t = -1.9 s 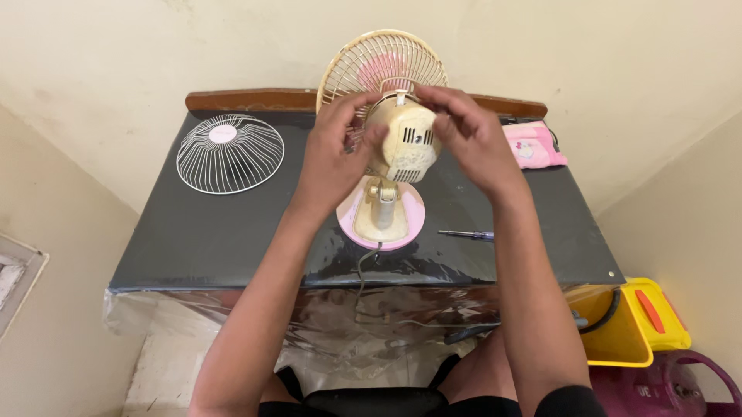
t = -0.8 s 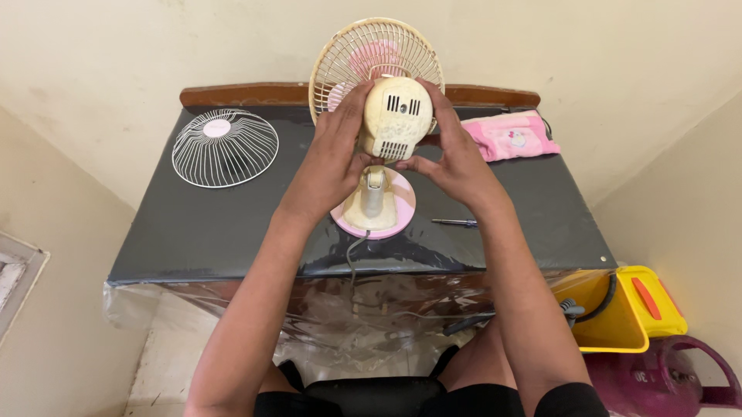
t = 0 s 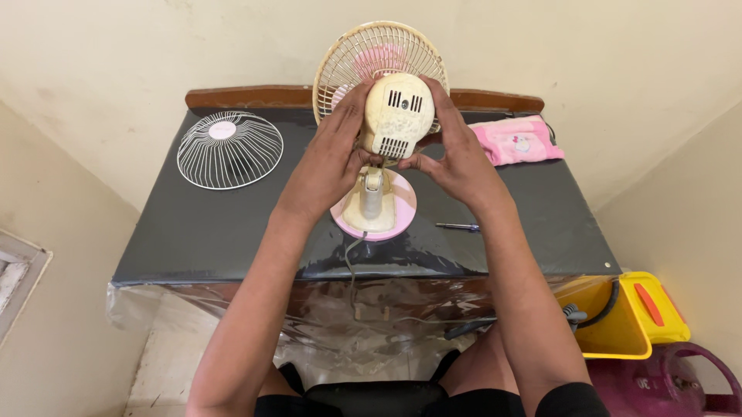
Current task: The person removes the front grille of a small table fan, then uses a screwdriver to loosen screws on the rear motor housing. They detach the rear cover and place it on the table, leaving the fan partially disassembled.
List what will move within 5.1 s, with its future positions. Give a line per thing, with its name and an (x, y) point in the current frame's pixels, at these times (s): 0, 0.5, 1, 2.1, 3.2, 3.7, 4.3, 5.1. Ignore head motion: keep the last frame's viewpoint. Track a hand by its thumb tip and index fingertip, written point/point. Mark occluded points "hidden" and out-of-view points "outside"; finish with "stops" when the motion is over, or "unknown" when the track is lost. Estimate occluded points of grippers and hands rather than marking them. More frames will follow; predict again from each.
cream vented motor cover: (398, 116) (397, 114) (401, 110) (398, 121) (396, 130) stops
left hand: (373, 153)/(369, 82) (380, 161)/(369, 78) (387, 156)/(373, 75) (415, 167)/(368, 84) (403, 168)/(372, 98) stops
right hand: (396, 168)/(426, 77) (396, 169)/(426, 75) (403, 166)/(428, 73) (447, 84)/(428, 93) (387, 77)/(387, 82) stops

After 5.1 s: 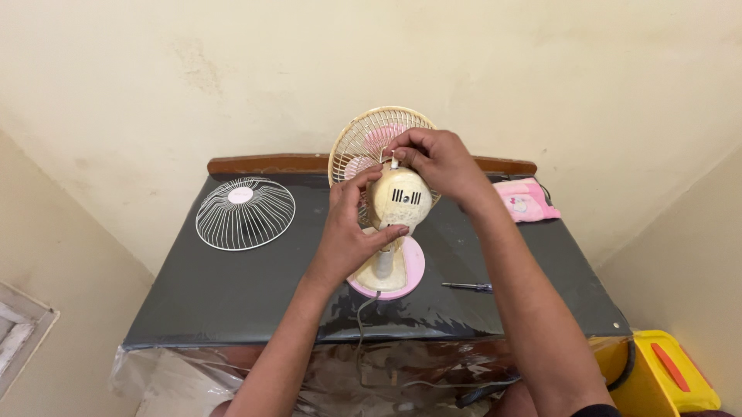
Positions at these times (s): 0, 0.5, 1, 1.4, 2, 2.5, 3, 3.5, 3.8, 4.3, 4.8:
small white oscillation knob: (394, 161) (395, 162) (407, 147) (417, 155) (421, 193) (365, 263) (259, 305) (209, 286) (190, 280) (190, 279) (197, 281)
left hand: (408, 232)/(377, 173) (408, 231)/(378, 172) (410, 235)/(382, 176) (399, 213)/(377, 171) (406, 215)/(395, 191) (361, 266)/(349, 257) (264, 304)/(257, 296) (217, 283)/(215, 276) (199, 276)/(199, 269) (198, 278)/(194, 267) (226, 293)/(219, 279)
right hand: (394, 152)/(391, 153) (392, 152)/(391, 153) (409, 139)/(405, 145) (420, 150)/(413, 147) (428, 201)/(432, 175) (378, 261)/(375, 245) (279, 306)/(280, 291) (227, 288)/(229, 279) (211, 280)/(212, 271) (214, 282)/(212, 266) (282, 308)/(274, 290)

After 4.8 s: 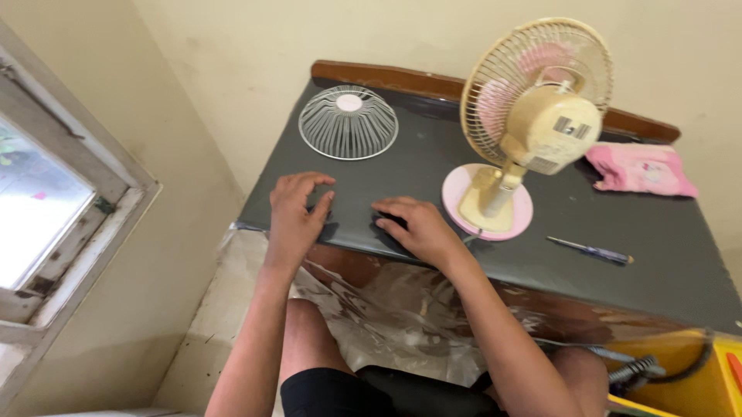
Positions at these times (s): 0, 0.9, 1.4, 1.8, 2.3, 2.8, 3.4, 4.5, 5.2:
cream vented motor cover: (554, 129) (554, 129) (553, 139) (555, 138) (559, 137) (563, 133) (574, 130) (469, 204) (381, 199)
left hand: (332, 196)/(329, 181) (510, 203)/(503, 152) (538, 179)/(547, 99) (541, 183)/(549, 100) (550, 183)/(563, 97) (554, 182)/(564, 95) (565, 184)/(575, 92) (461, 249)/(450, 174) (379, 233)/(355, 176)
right hand: (380, 224)/(375, 206) (561, 212)/(587, 175) (547, 188)/(607, 127) (545, 183)/(608, 112) (546, 178)/(596, 112) (550, 174)/(602, 110) (557, 178)/(609, 107) (466, 251)/(495, 180) (387, 235)/(403, 172)

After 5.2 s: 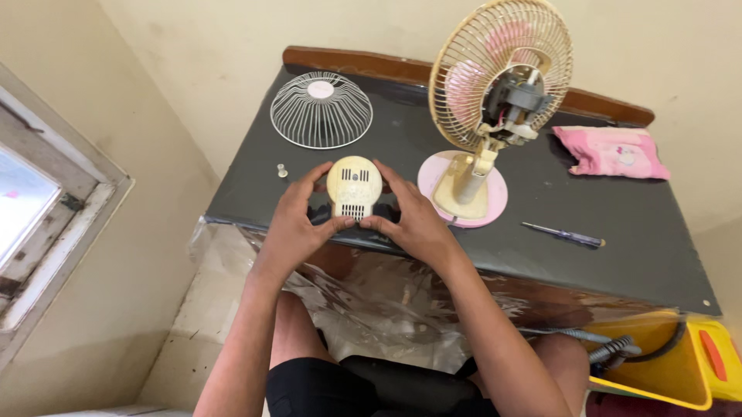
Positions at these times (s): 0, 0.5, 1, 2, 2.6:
cream vented motor cover: (354, 189) (325, 168) (321, 160) stops
small white oscillation knob: (282, 171) (282, 171) (282, 171) (292, 172) (318, 213)
left hand: (353, 224)/(327, 166) (324, 198)/(300, 145) (318, 193)/(287, 142) (291, 176)/(291, 170) (317, 216)/(314, 212)
right hand: (362, 226)/(377, 160) (334, 197)/(349, 146) (329, 191)/(349, 142) (309, 210)/(310, 198) (328, 221)/(319, 201)

